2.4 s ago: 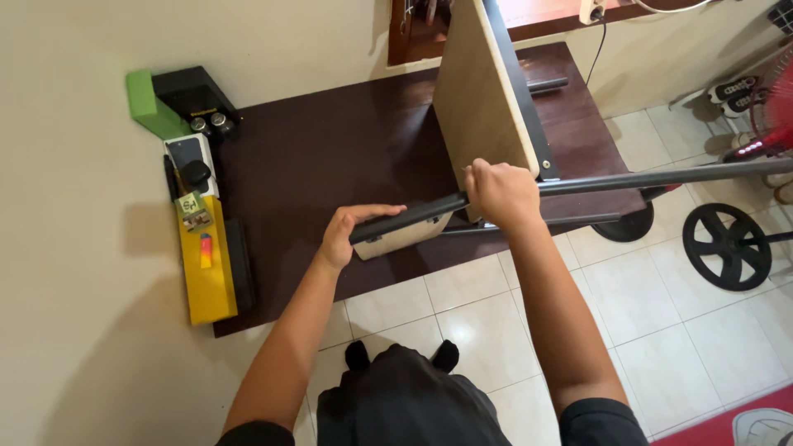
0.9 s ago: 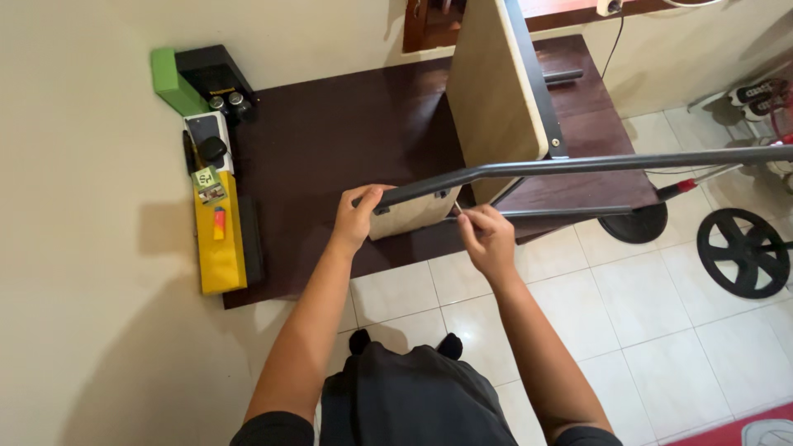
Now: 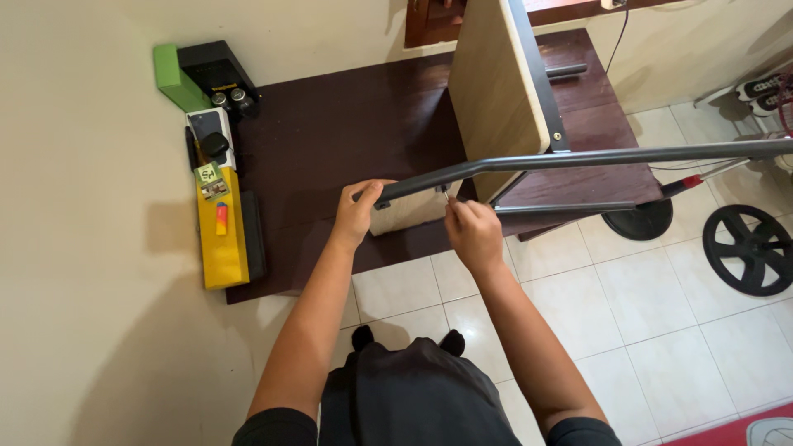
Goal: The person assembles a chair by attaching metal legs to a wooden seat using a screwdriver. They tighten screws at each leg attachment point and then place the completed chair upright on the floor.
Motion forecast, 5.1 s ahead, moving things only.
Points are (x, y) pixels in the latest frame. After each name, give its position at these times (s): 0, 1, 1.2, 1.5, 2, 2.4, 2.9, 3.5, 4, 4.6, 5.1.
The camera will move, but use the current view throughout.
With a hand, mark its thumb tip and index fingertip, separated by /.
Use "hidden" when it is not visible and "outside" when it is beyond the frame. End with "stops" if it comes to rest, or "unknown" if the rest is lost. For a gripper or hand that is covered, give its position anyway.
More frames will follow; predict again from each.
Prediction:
right hand: (448, 206)/(449, 200) (444, 208)/(470, 206) (448, 210)/(470, 207) (452, 209)/(453, 218) (461, 202)/(441, 226) (455, 206)/(446, 196) (460, 208)/(457, 204) (451, 196)/(449, 195) (449, 199)/(449, 197) (455, 197)/(428, 207) (440, 194)/(447, 198)

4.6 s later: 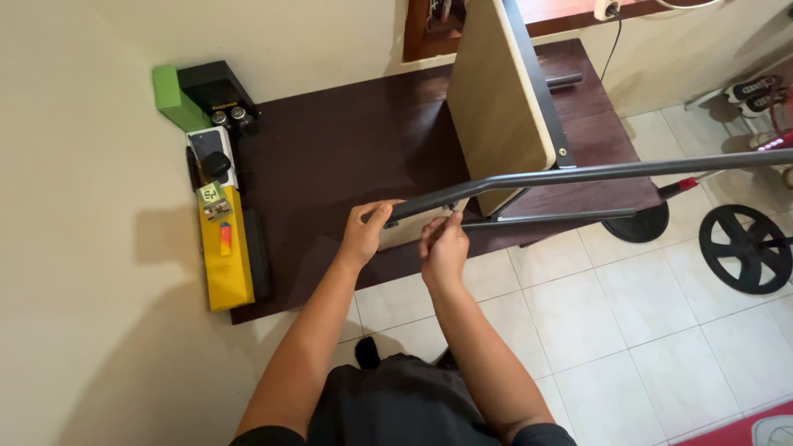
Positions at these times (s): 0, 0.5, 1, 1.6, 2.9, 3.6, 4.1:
right hand: (460, 214)/(434, 225) (446, 212)/(452, 216) (441, 211)/(459, 228) (468, 202)/(458, 213) (443, 211)/(450, 215) (458, 203)/(458, 225) (466, 209)/(458, 217)

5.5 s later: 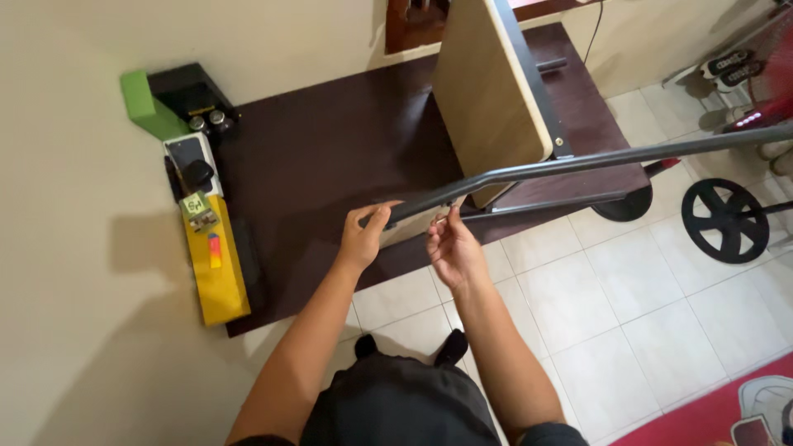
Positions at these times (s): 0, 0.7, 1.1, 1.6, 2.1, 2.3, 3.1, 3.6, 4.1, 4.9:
small silver hex key: (440, 218) (447, 208) (447, 207) (451, 208) (455, 209) (454, 209) (438, 218) (444, 209) stops
right hand: (458, 207)/(445, 217) (440, 215)/(463, 228) (446, 209)/(460, 220) (468, 199)/(451, 211) (454, 215)/(469, 212) (454, 207)/(467, 208) (455, 208)/(442, 216) (441, 212)/(450, 217) (445, 215)/(458, 222) (458, 198)/(452, 212)

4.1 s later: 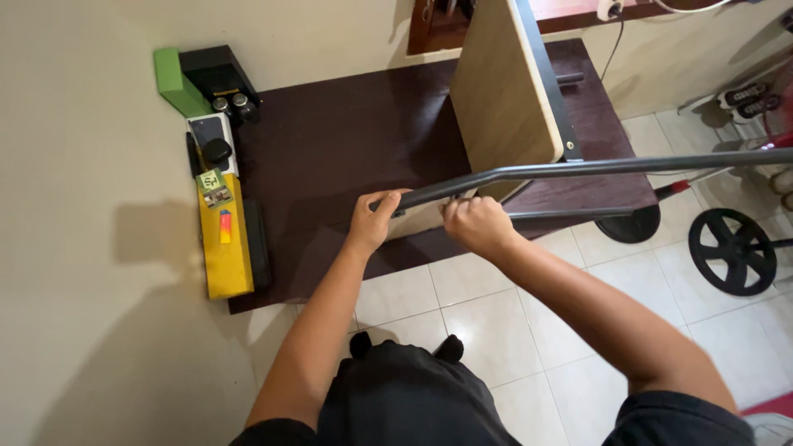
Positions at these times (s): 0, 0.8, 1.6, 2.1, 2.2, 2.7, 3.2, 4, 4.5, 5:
small silver hex key: (450, 201) (455, 205) (456, 200) (450, 202) (440, 212) (447, 208) (449, 204) (456, 196) (457, 198) (473, 203)
right hand: (452, 209)/(464, 217) (466, 196)/(458, 209) (456, 201)/(468, 202) (456, 194)/(449, 219) (460, 202)/(446, 213) (452, 200)/(446, 218) (446, 208)/(467, 218) (457, 195)/(469, 212) (457, 199)/(461, 198) (484, 204)/(481, 207)

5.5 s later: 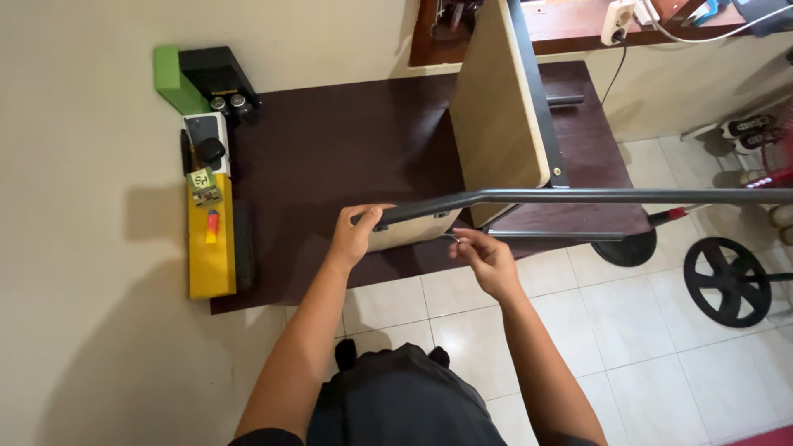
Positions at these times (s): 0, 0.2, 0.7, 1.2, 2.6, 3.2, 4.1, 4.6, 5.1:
small silver hex key: (451, 237) (452, 242) (452, 236) (445, 221) (447, 220) (448, 224) (449, 230) (436, 228) (445, 229)
left hand: (380, 209)/(394, 209) (379, 209)/(394, 210) (379, 210)/(392, 212) (379, 208)/(392, 211) (422, 230)/(414, 214) (429, 222)/(447, 215) (442, 228)/(438, 223) (439, 205)/(431, 221) (444, 213)/(438, 215)
right hand: (462, 246)/(455, 233) (452, 246)/(449, 241) (454, 238)/(458, 230) (452, 227)/(450, 229) (457, 238)/(450, 226) (449, 230)/(460, 226) (445, 228)/(438, 234) (441, 232)/(424, 236) (454, 230)/(445, 232)

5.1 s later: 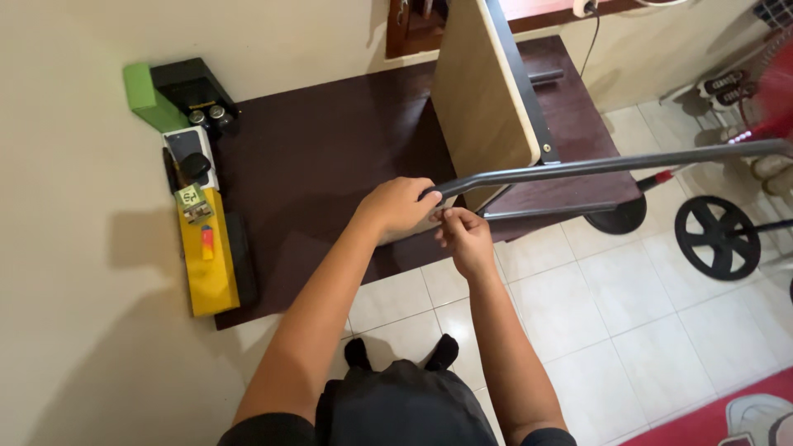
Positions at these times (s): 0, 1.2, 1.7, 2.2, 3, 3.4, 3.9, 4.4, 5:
small silver hex key: (441, 212) (441, 203) (438, 204) (436, 207) (436, 207) (435, 206) (434, 208) (438, 205) (481, 237)
left hand: (439, 195)/(432, 198) (435, 195)/(432, 196) (431, 195)/(428, 194) (432, 195)/(427, 201) (432, 196)/(427, 201) (431, 195)/(428, 197) (430, 196)/(425, 201) (433, 192)/(428, 198) (443, 224)/(434, 216)
right hand: (450, 211)/(441, 215) (455, 224)/(448, 215) (452, 216)/(450, 212) (433, 208)/(445, 208) (438, 213)/(445, 203) (440, 210)/(451, 207) (434, 206)/(457, 217) (441, 213)/(446, 206) (494, 240)/(486, 236)

